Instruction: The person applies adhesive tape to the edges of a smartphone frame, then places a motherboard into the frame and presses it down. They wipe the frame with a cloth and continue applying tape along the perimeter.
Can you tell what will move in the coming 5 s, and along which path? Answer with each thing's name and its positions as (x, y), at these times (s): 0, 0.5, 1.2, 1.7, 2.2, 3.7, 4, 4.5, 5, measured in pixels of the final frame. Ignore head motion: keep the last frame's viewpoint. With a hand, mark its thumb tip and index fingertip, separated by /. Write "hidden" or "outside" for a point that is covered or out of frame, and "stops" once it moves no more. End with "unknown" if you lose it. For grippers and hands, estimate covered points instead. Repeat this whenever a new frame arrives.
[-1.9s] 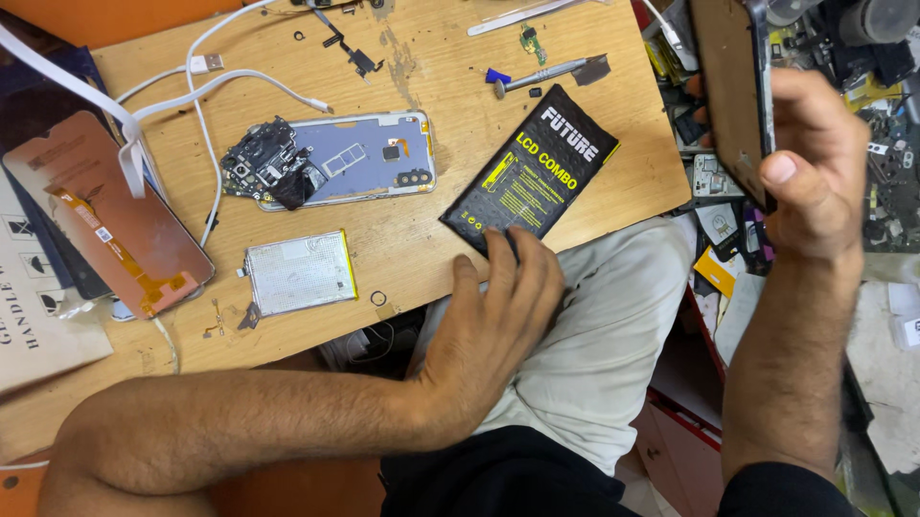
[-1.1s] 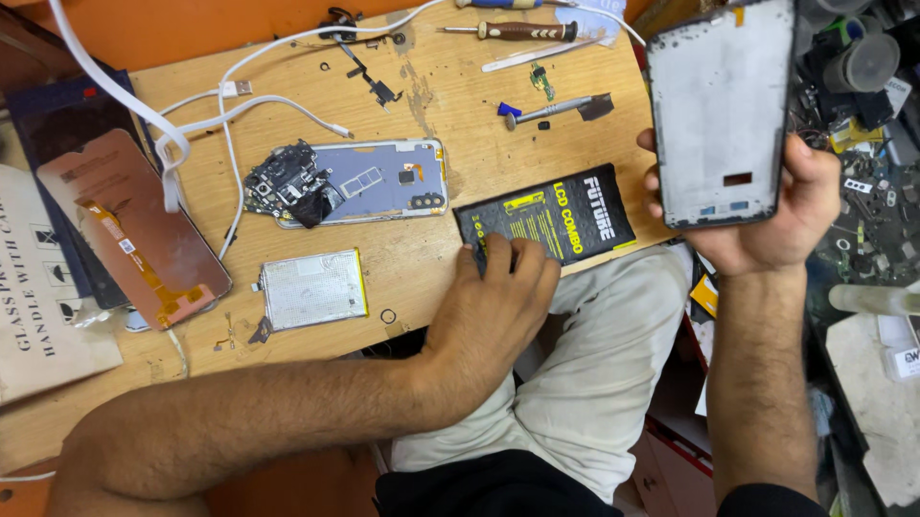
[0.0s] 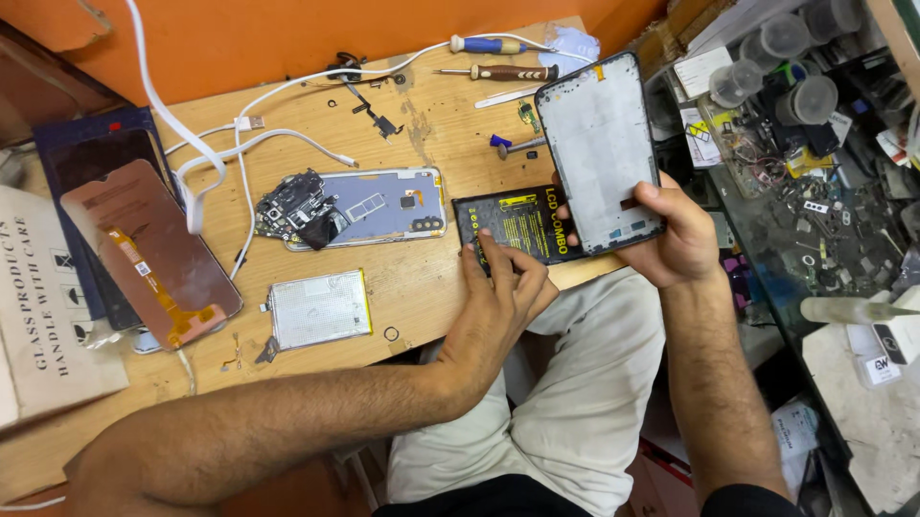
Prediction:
smartphone frame with silver plate and black rim: (601, 155) (592, 158) (595, 167) (547, 207) (535, 201) (560, 187) (701, 139) (606, 149) (588, 152)
right hand: (651, 181)/(586, 155) (699, 143)/(582, 141) (628, 201)/(602, 170) (578, 220)/(559, 191) (564, 205)/(561, 163) (566, 230)/(580, 156) (758, 170)/(662, 128) (659, 158)/(578, 133) (615, 186)/(562, 144)

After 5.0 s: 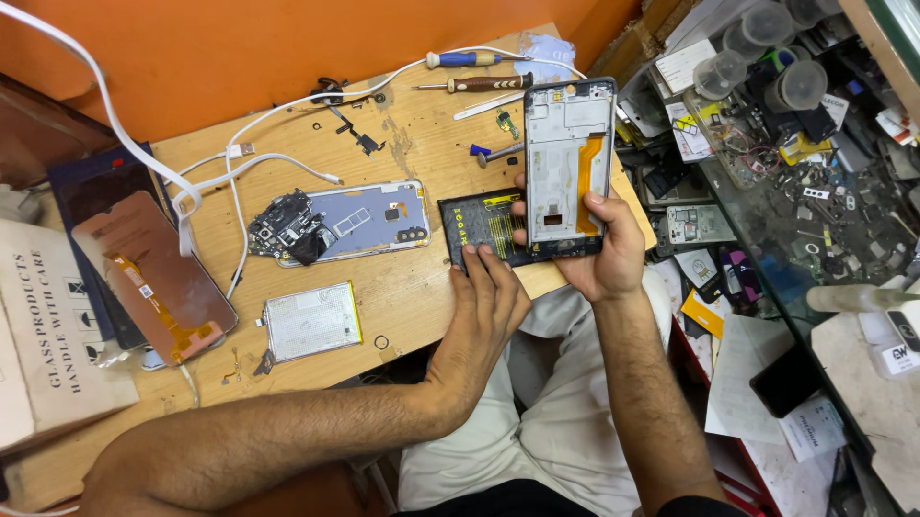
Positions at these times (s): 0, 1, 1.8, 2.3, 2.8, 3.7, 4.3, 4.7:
smartphone frame with silver plate and black rim: (569, 165) (552, 174) (541, 185) (610, 161) (527, 202) (533, 222) (527, 234) (527, 234)
left hand: (485, 305)/(502, 262) (556, 265)/(542, 171) (564, 279)/(518, 249) (536, 332)/(536, 312) (527, 330)/(538, 296) (508, 332)/(523, 290) (523, 333)/(532, 297) (544, 323)/(567, 288)
right hand: (595, 195)/(545, 159) (603, 186)/(551, 161) (586, 187)/(540, 164) (633, 183)/(599, 154) (560, 218)/(529, 193) (540, 261)/(534, 201) (600, 161)/(601, 156) (515, 104)/(511, 98)

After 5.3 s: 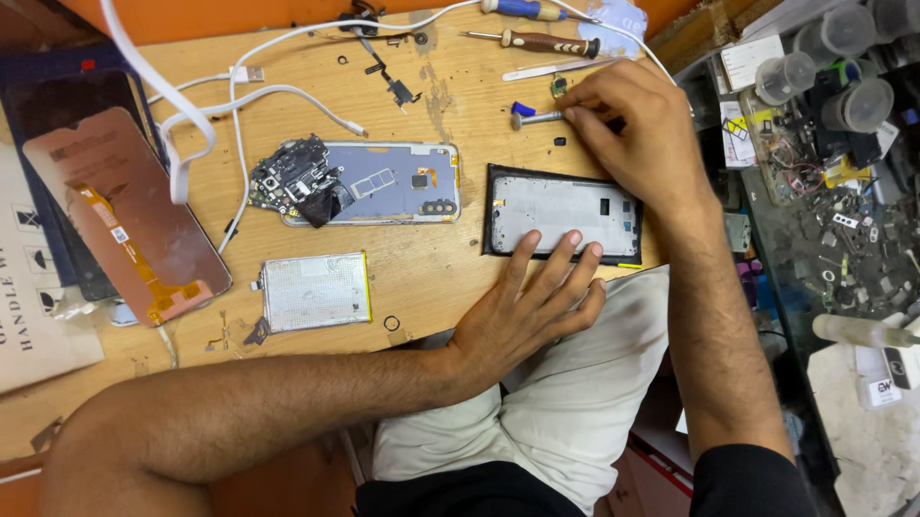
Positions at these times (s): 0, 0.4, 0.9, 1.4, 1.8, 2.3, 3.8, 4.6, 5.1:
smartphone frame with silver plate and black rim: (563, 217) (563, 217) (563, 217) (563, 217) (567, 226) (574, 229) (580, 262) (576, 256) (576, 254)
black and yellow LCD combo pouch: (562, 218) (562, 218) (562, 218) (562, 218) (591, 234) (594, 238) (588, 242) (579, 234) (579, 234)
small dark metal scraper blade: (617, 127) (615, 129) (614, 131) (607, 148) (613, 152) (641, 216) (601, 183) (591, 186) (587, 191)
left hand: (558, 312)/(599, 279) (559, 312)/(596, 279) (557, 310)/(606, 271) (557, 317)/(619, 278) (557, 285)/(541, 170) (565, 301)/(538, 199) (587, 332)/(531, 241) stops
right hand: (572, 112)/(569, 103) (570, 60)/(566, 48) (635, 133)/(641, 116) (620, 163)/(625, 136) (630, 166)/(633, 146) (652, 222)/(677, 218) (608, 177)/(618, 164) (595, 184)/(604, 177) (591, 187)/(597, 178)

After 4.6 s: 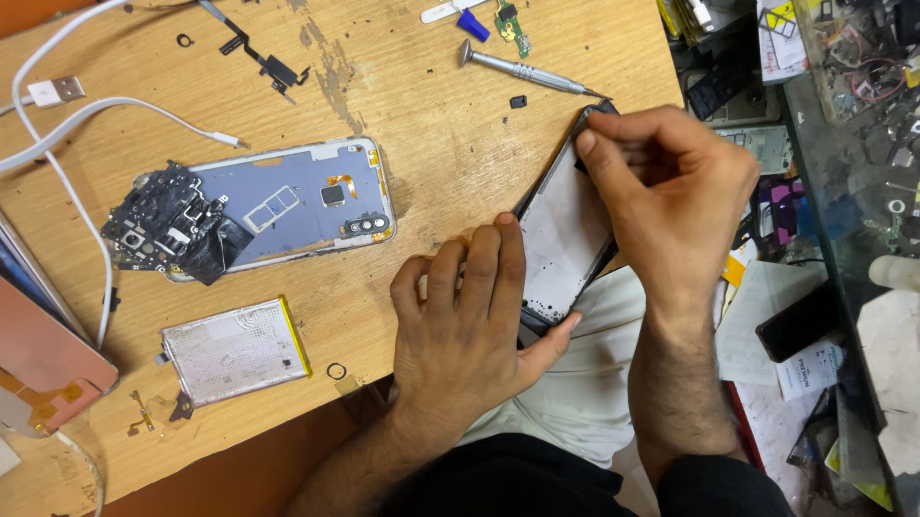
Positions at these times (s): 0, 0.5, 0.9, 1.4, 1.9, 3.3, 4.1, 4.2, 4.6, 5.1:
smartphone frame with silver plate and black rim: (566, 218) (567, 215) (564, 211) (565, 214) (564, 213) (558, 207) (559, 201) stops
small dark metal scraper blade: (586, 116) (580, 125) (575, 109) (582, 112) (575, 124) (560, 131) (557, 138) (562, 128) (564, 121) (551, 146)
right hand: (587, 127)/(600, 114) (581, 132)/(589, 118) (578, 116)/(590, 108) (587, 122)/(599, 118) (581, 130)/(589, 120) (571, 139)/(578, 139) (564, 139)/(574, 142) (570, 129)/(580, 129) (567, 134)/(575, 134) (557, 147)/(565, 156)

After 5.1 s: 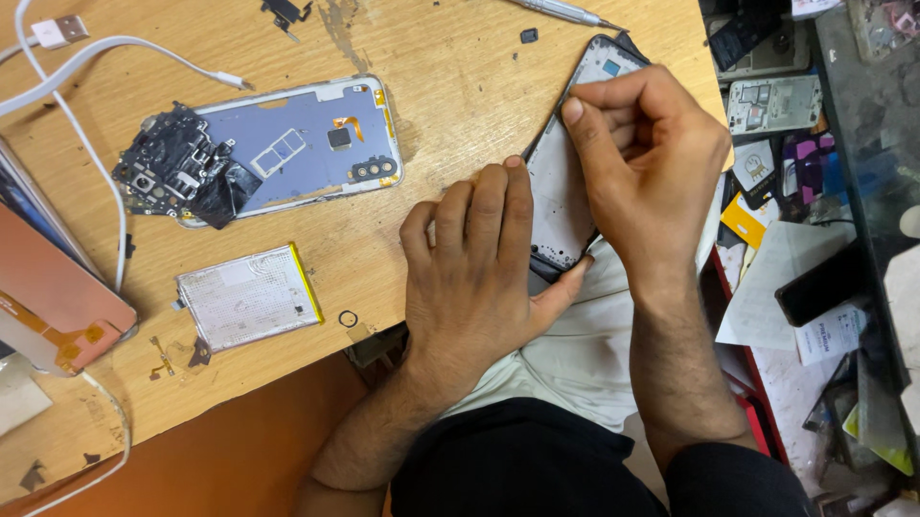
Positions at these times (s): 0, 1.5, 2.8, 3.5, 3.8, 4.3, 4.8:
smartphone frame with silver plate and black rim: (578, 155) (580, 164) (603, 184) stops
small dark metal scraper blade: (568, 95) (571, 34) (554, 54) stops
blue-grey cloth: hidden hidden hidden hidden hidden (812, 491) (747, 460)
left hand: (579, 265)/(510, 167) (582, 265)/(508, 161) (689, 511)/(737, 489) (503, 342)/(503, 315) (498, 347)/(501, 322) (518, 399)/(526, 386) (752, 459)/(749, 445)
right hand: (575, 92)/(583, 102) (570, 39)/(583, 18) (824, 514)/(746, 437) outside outside outside/(861, 487) (744, 463)/(739, 432)

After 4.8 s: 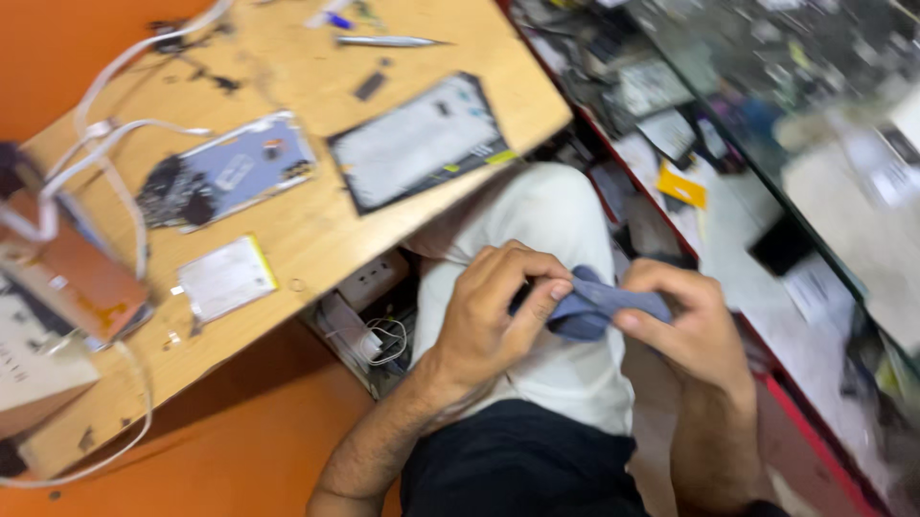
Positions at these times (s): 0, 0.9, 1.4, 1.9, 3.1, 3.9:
blue-grey cloth: (597, 304) (535, 77) (490, 68) (435, 87) (375, 104) hidden
left hand: (571, 287)/(562, 276) (471, 164)/(464, 160) (463, 160)/(459, 163) (463, 160)/(456, 163) (453, 180)/(450, 163) (465, 186)/(450, 162)
right hand: (610, 314)/(617, 301) (530, 92)/(523, 65) (467, 85)/(452, 74) (434, 103)/(409, 80) (377, 119)/(355, 99) unknown

